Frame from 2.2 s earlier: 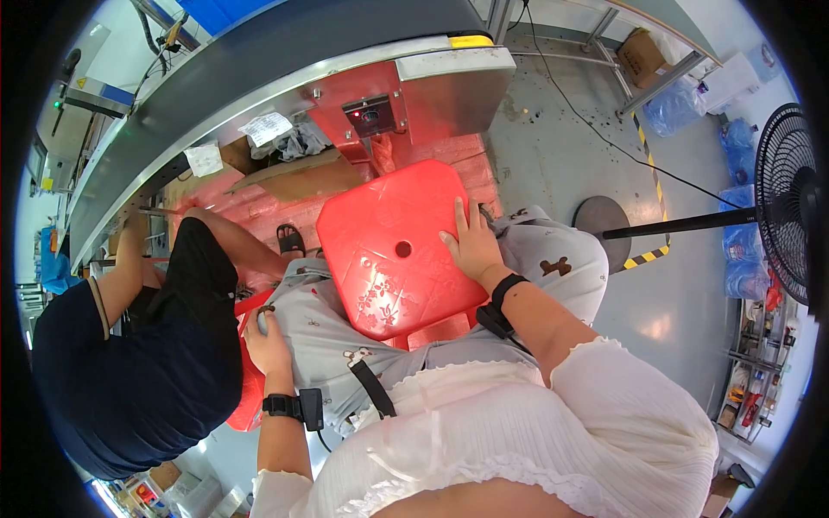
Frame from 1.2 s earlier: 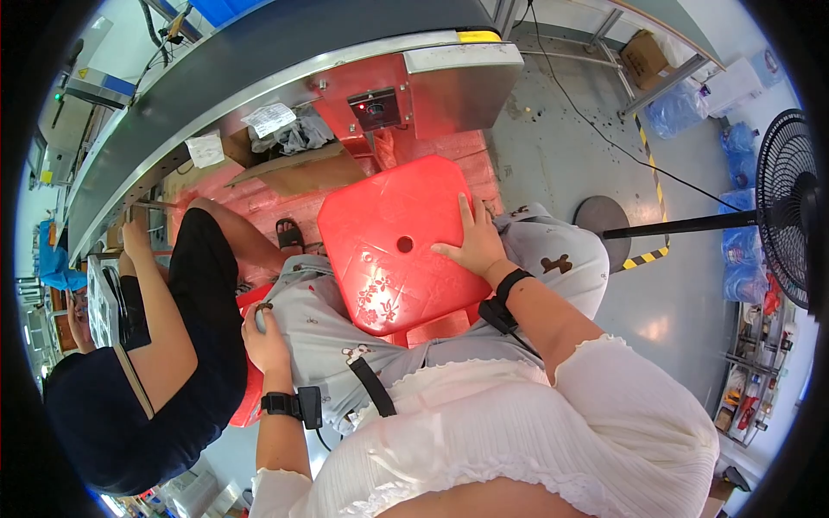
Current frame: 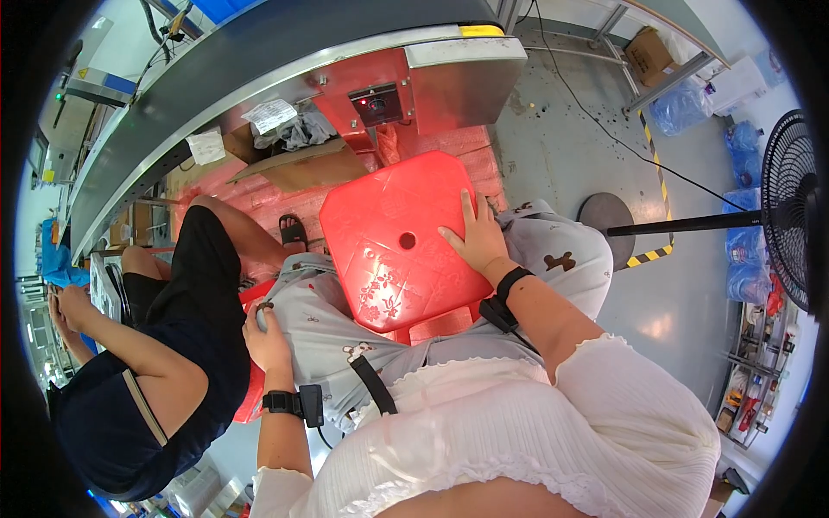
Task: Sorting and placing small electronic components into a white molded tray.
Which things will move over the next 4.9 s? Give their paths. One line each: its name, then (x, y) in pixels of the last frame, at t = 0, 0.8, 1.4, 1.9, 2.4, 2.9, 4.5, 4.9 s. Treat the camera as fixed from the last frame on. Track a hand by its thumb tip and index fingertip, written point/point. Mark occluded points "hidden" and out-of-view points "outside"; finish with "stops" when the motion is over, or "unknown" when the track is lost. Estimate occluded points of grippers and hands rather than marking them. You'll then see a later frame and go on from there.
left hand: (267, 310)/(255, 305) (266, 310)/(254, 306) (266, 309)/(255, 305) (267, 310)/(254, 305) (266, 309)/(255, 305) (268, 309)/(255, 305) (282, 306)/(266, 305) (283, 303)/(267, 302)

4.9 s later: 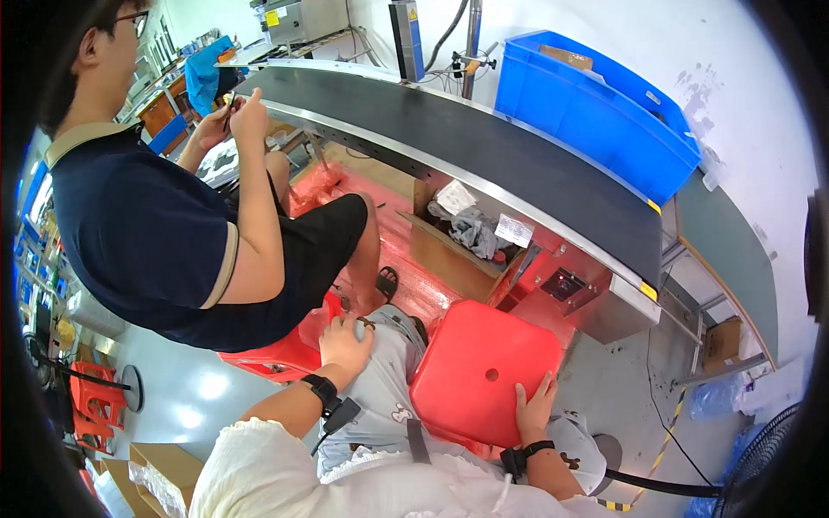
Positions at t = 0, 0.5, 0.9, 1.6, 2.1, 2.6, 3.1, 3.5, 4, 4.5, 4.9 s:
left hand: (369, 330)/(354, 316) (364, 328)/(351, 314) (358, 330)/(345, 317) (358, 330)/(347, 318) (357, 330)/(345, 316) (358, 330)/(345, 318) (360, 326)/(349, 314) (358, 324)/(348, 311) (351, 325)/(339, 311) (512, 350)/(509, 291) (461, 366)/(469, 330)

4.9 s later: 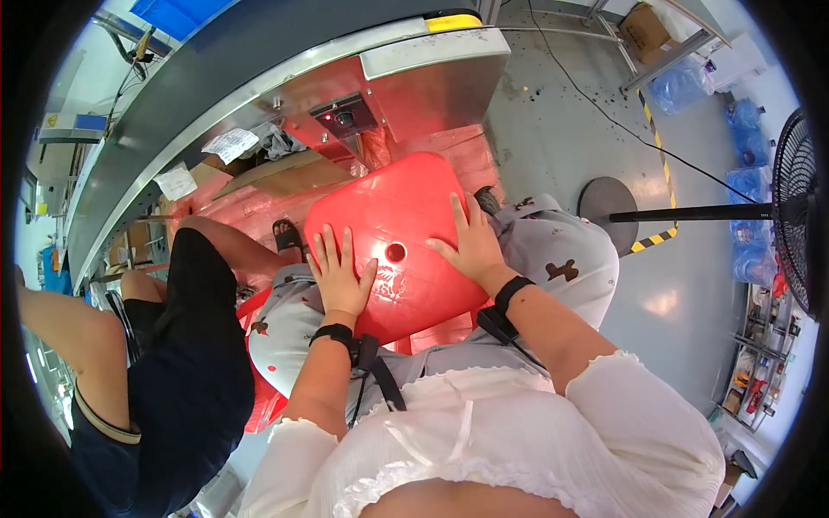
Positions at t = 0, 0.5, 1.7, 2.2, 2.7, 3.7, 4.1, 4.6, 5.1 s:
flat black plastic component: hidden hidden hidden (109, 160) (109, 160) (201, 57) (329, 214) (383, 256) (382, 253)

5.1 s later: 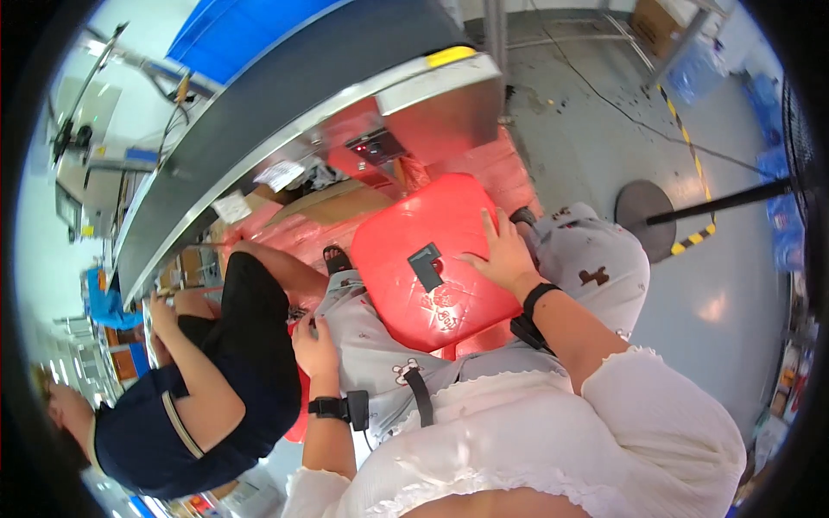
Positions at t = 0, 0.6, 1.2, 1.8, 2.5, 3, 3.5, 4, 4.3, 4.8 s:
right hand: (464, 260)/(486, 211) (480, 254)/(498, 206) (482, 253)/(501, 205) (480, 254)/(498, 206) stops

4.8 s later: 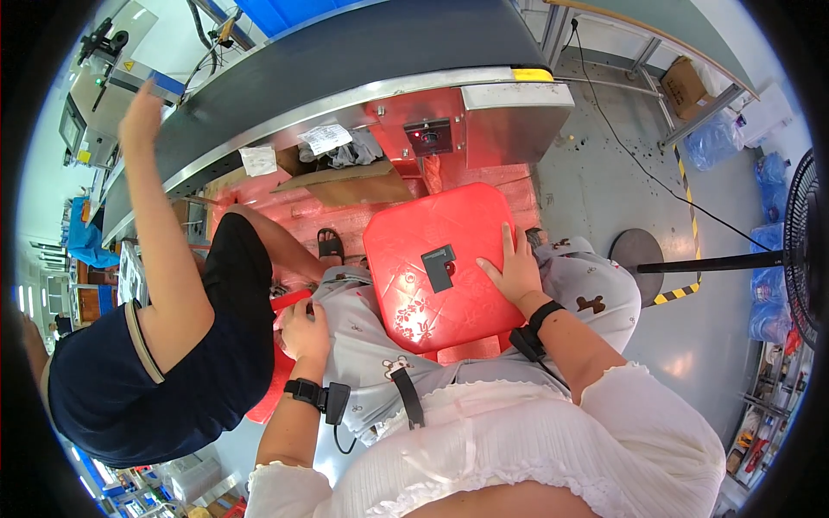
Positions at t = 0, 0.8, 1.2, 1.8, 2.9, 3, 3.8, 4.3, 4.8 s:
flat black plastic component: hidden hidden hidden (193, 125) (250, 102) (267, 82) (436, 265) stops
left hand: (316, 304)/(309, 304) (316, 304)/(309, 304) (316, 303)/(309, 301) (315, 304)/(308, 301) (274, 85)/(244, 65) (294, 95)/(272, 49) (425, 294)/(457, 257) (425, 293)/(439, 248) (388, 216)/(382, 176)

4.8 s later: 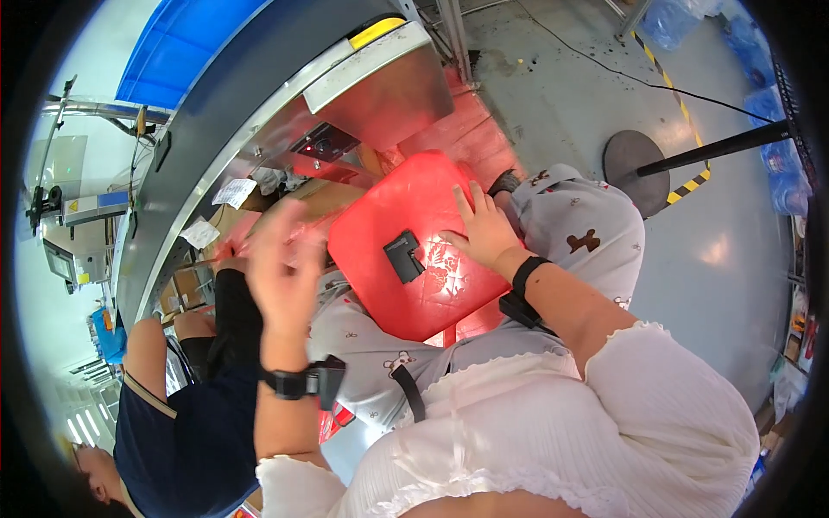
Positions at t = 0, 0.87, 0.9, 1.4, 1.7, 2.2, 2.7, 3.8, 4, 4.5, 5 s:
flat black plastic component: (163, 150) (208, 87) (209, 88) (405, 260) (404, 259) (402, 261) (402, 261) (402, 261) (402, 261) (402, 261) hidden
flat black plastic component: hidden hidden hidden (163, 142) (163, 142) (163, 142) (293, 19) hidden hidden hidden (393, 274)
flat black plastic component: hidden hidden hidden hidden hidden (141, 141) (141, 141) (143, 96) (171, 119) (275, 196) (388, 272)
flat black plastic component: hidden hidden hidden hidden hidden hidden (116, 221) (116, 221) (116, 221) (176, 110) (387, 271)
left hand: (313, 241)/(291, 207) (215, 76)/(186, 95) (214, 73)/(184, 85) (399, 291)/(401, 231) (403, 287)/(402, 239) (380, 261)/(359, 210) outside/(261, 19) (179, 89)/(157, 105) (157, 129)/(138, 144) (193, 107)/(172, 117) (382, 297)/(377, 214)

